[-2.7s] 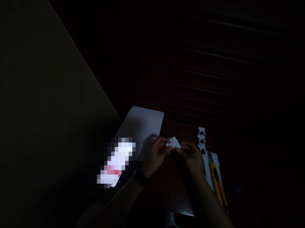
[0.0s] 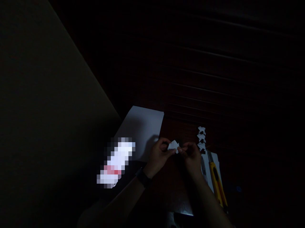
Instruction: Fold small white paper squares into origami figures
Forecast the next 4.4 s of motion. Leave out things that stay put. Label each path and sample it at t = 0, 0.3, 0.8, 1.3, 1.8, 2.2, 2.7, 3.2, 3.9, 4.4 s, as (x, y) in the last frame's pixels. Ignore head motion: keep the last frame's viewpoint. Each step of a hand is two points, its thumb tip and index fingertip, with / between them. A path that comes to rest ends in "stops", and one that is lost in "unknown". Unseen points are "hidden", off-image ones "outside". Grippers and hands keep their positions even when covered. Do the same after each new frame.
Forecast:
left hand: (176, 150)/(171, 143) (175, 148)/(169, 142) (177, 152)/(171, 144) (178, 155)/(171, 140) (177, 155)/(171, 143) (176, 156)/(172, 143) (173, 148)/(169, 140) (174, 148)/(175, 149) (172, 148)/(172, 148) (171, 148)/(171, 148)
right hand: (181, 147)/(185, 146) (185, 146)/(186, 143) (179, 150)/(183, 146) (180, 151)/(184, 147) (178, 152)/(182, 148) (178, 152)/(182, 147) (181, 149)/(184, 143) (176, 152)/(180, 146) stops

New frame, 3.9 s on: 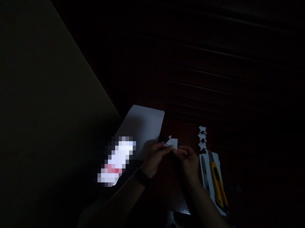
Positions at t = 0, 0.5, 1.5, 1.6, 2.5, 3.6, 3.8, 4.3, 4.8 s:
small white folded paper figure: (172, 143) (173, 143) (174, 146) (174, 145) (173, 148) (175, 150) (174, 150) (171, 147) (173, 143)
left hand: (172, 147)/(172, 148) (171, 147)/(172, 148) (173, 148)/(172, 149) (174, 150)/(174, 148) (173, 150)/(170, 141) (174, 155)/(169, 160) (174, 150)/(170, 156) (169, 144)/(167, 137) (172, 145)/(173, 147)
right hand: (175, 150)/(179, 148) (176, 151)/(180, 147) (174, 152)/(180, 144) (174, 152)/(181, 144) (174, 156)/(178, 142) (175, 159)/(177, 146) (175, 157)/(177, 144) (170, 154)/(175, 144) (174, 152)/(177, 144)

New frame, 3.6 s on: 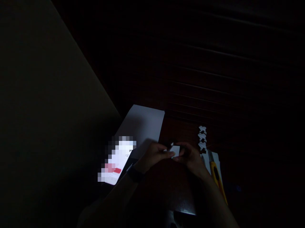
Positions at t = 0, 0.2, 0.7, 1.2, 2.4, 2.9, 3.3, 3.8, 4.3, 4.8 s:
small white folded paper figure: (175, 150) (174, 149) (171, 147) (173, 143) (174, 148) (175, 152) (174, 151) (174, 149) (175, 146) (176, 146)
left hand: (174, 154)/(169, 159) (174, 150)/(170, 156) (170, 144)/(168, 137) (172, 145)/(174, 147) (173, 150)/(174, 150) (173, 149)/(176, 151) (170, 147)/(172, 142) (171, 150)/(171, 144) (174, 148)/(173, 145) (173, 148)/(175, 145)
right hand: (176, 159)/(177, 145) (175, 157)/(177, 144) (170, 154)/(175, 144) (174, 152)/(177, 143) (180, 156)/(180, 147) (176, 161)/(174, 154) (177, 155)/(175, 150) (176, 158)/(173, 153) (176, 149)/(176, 149) (179, 147)/(177, 146)

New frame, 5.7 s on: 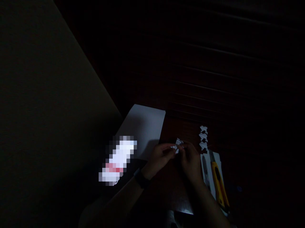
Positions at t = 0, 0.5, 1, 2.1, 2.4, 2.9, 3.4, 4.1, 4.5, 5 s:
small white folded paper figure: (178, 146) (176, 146) (176, 147) (177, 147) (177, 148) (175, 151) (176, 147) (175, 148) (175, 149) (176, 152)
right hand: (182, 148)/(180, 148) (181, 148)/(180, 148) (182, 144)/(183, 142) (181, 149)/(182, 145) (180, 149)/(182, 144) (178, 150)/(180, 145) (175, 153)/(179, 139) (174, 155)/(178, 140) (173, 157)/(176, 141) (174, 160)/(176, 144)

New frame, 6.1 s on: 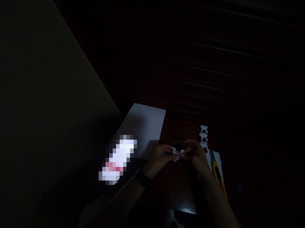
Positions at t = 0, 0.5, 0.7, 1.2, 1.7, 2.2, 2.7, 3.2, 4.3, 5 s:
small white folded paper figure: (178, 154) (177, 156) (177, 156) (177, 151) (174, 149) (174, 148) (175, 149) stops
left hand: (181, 156)/(177, 153) (181, 157)/(179, 155) (179, 156)/(176, 159) (177, 154)/(175, 156) (177, 149)/(175, 148) (176, 148)/(175, 145) (178, 151)/(175, 148) (177, 151)/(174, 148) (178, 151)/(176, 150) (178, 153)/(177, 147)
right hand: (181, 153)/(186, 142) (181, 155)/(185, 144) (182, 155)/(185, 143) (177, 157)/(178, 144) (174, 159)/(175, 147) (174, 156)/(177, 145) (175, 156)/(178, 145) (175, 155)/(178, 145) (175, 155)/(177, 144) (174, 157)/(175, 144)

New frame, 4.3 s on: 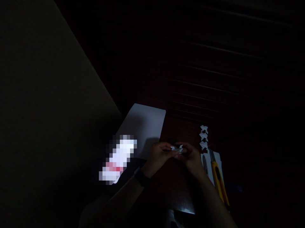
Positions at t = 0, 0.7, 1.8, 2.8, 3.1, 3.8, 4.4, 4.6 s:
small white folded paper figure: (177, 149) (176, 151) (174, 155) (175, 152) (178, 154) (177, 147) (177, 156) (178, 155)
left hand: (178, 152)/(176, 150) (178, 153)/(177, 147) (179, 159)/(176, 161) (178, 158)/(176, 150) (180, 163)/(177, 148) (176, 149)/(177, 143) (177, 149)/(178, 142) (178, 149)/(178, 151)
right hand: (175, 155)/(177, 145) (174, 157)/(175, 144) (179, 153)/(177, 148) (178, 153)/(177, 147) (180, 154)/(179, 145) (185, 147)/(184, 142) (181, 152)/(179, 149) (180, 151)/(180, 146)

